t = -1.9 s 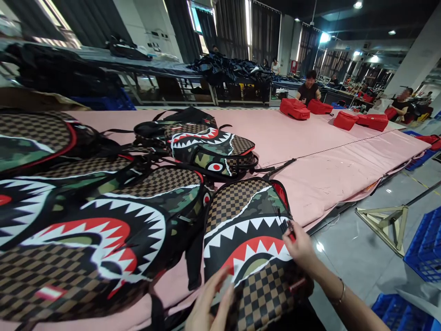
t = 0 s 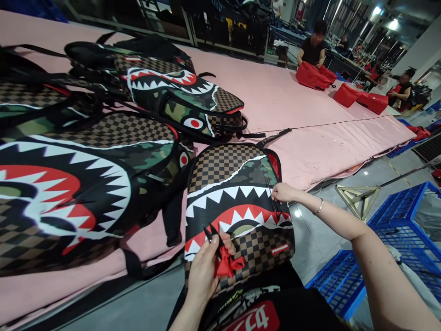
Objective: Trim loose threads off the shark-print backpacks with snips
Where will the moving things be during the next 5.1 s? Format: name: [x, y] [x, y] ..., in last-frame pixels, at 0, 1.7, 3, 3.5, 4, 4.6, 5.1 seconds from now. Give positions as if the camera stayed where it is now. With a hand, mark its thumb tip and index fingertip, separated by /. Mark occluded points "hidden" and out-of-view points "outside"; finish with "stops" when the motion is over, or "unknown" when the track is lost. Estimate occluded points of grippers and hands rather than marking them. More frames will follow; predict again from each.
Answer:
shark-print checkered backpack with red lining: [238, 213] hidden hidden [231, 204] [231, 215] [239, 228] [233, 227]
thread snips with red cloth tie: [217, 246] hidden hidden [147, 183] [161, 187] [136, 263] [143, 279]

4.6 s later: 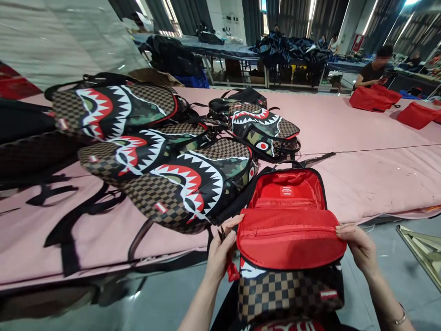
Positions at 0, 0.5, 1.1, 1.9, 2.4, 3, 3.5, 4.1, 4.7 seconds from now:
shark-print checkered backpack with red lining: [291, 241] [284, 239] [282, 239] [287, 231] [288, 235] [288, 238] [290, 235] [287, 240] [287, 238]
thread snips with red cloth tie: [225, 243] [223, 257] [227, 254] [300, 278] [322, 256] [356, 243] [342, 238] [341, 245] [347, 279]
left hand: [235, 230]/[240, 221] [240, 246]/[238, 248] [243, 244]/[238, 244] [306, 272]/[313, 259] unknown
right hand: [347, 239]/[338, 240] [329, 265]/[315, 262] [317, 277]/[309, 257] [297, 290]/[294, 287] [321, 260]/[319, 256] [355, 261]/[353, 244] [332, 233]/[339, 247] [331, 244]/[330, 252] [338, 282]/[335, 285]

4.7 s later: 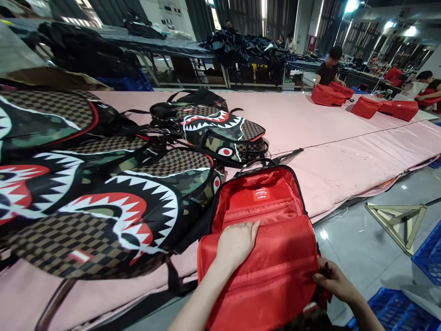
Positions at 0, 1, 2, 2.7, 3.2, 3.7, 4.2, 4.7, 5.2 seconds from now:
shark-print checkered backpack with red lining: [260, 248] [243, 249] [233, 256] [237, 257] [251, 259] [256, 260] [262, 262] [255, 265] [257, 267]
thread snips with red cloth tie: [324, 271] [322, 233] [298, 228] [301, 233] [300, 223] [301, 216] [301, 210] [294, 226] [284, 235]
left hand: [258, 224]/[251, 234] [241, 274]/[240, 273] [286, 256]/[280, 246] [279, 255]/[280, 240] [284, 245]/[279, 241] [290, 243]/[282, 242] [285, 238]/[276, 249] [261, 245]/[258, 250] [267, 248]/[264, 249]
right hand: [315, 277]/[314, 280] [309, 229]/[316, 240] [285, 230]/[284, 229] [294, 231]/[291, 234] [289, 225]/[291, 226] unknown

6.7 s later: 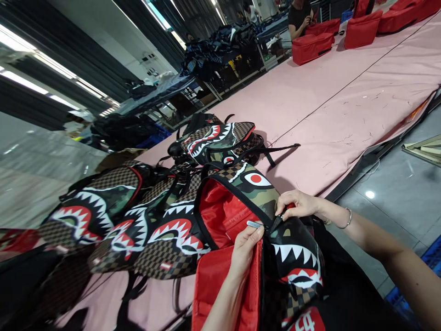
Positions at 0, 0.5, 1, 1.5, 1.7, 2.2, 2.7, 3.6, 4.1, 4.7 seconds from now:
shark-print checkered backpack with red lining: [255, 248] [253, 245] [251, 249] [251, 247] [251, 247] [251, 244] [259, 230] [230, 241] [227, 250] [220, 259]
thread snips with red cloth tie: [279, 218] [284, 207] [299, 191] [288, 209] [287, 208] [289, 181] [274, 164] [288, 208] [282, 232] [257, 206]
left hand: [263, 228]/[267, 228] [264, 228]/[268, 227] [265, 223]/[273, 220] [278, 228]/[275, 222] [277, 228]/[275, 221] [288, 221]/[288, 216] [298, 209]/[301, 208] [217, 218]/[213, 214] [255, 221]/[259, 214] [253, 226]/[256, 226]
right hand: [281, 220]/[280, 217] [283, 218]/[279, 207] [290, 191]/[293, 198] [281, 216]/[284, 212] [281, 214]/[281, 212] [279, 186]/[279, 187] [280, 167]/[268, 161] [286, 202]/[269, 202] [281, 221]/[270, 221] [252, 204]/[268, 197]

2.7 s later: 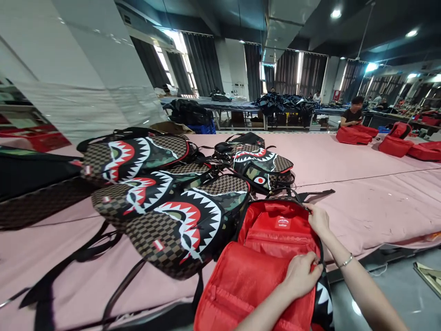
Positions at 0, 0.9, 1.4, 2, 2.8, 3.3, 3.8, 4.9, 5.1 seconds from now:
shark-print checkered backpack with red lining: [269, 267] [259, 258] [256, 265] [253, 270] [253, 270] [253, 272] [252, 273] [258, 280] [262, 279]
thread snips with red cloth tie: [308, 210] [326, 256] [314, 278] [304, 238] [304, 241] [303, 244] [304, 252] [309, 266] [324, 268]
left hand: [318, 267]/[320, 267] [252, 229]/[251, 224] [294, 251]/[292, 248] [293, 255]/[290, 257] [292, 256]/[289, 261] [292, 259]/[290, 265] [294, 251]/[293, 250] [294, 251]/[298, 250] [293, 247]/[296, 248]
right hand: [312, 216]/[304, 205] [324, 250]/[311, 241] [316, 265]/[305, 260] [305, 235]/[314, 236] [304, 236]/[314, 236] [304, 240]/[314, 238] [309, 247]/[300, 237] [308, 261]/[313, 271] [326, 257]/[336, 279]

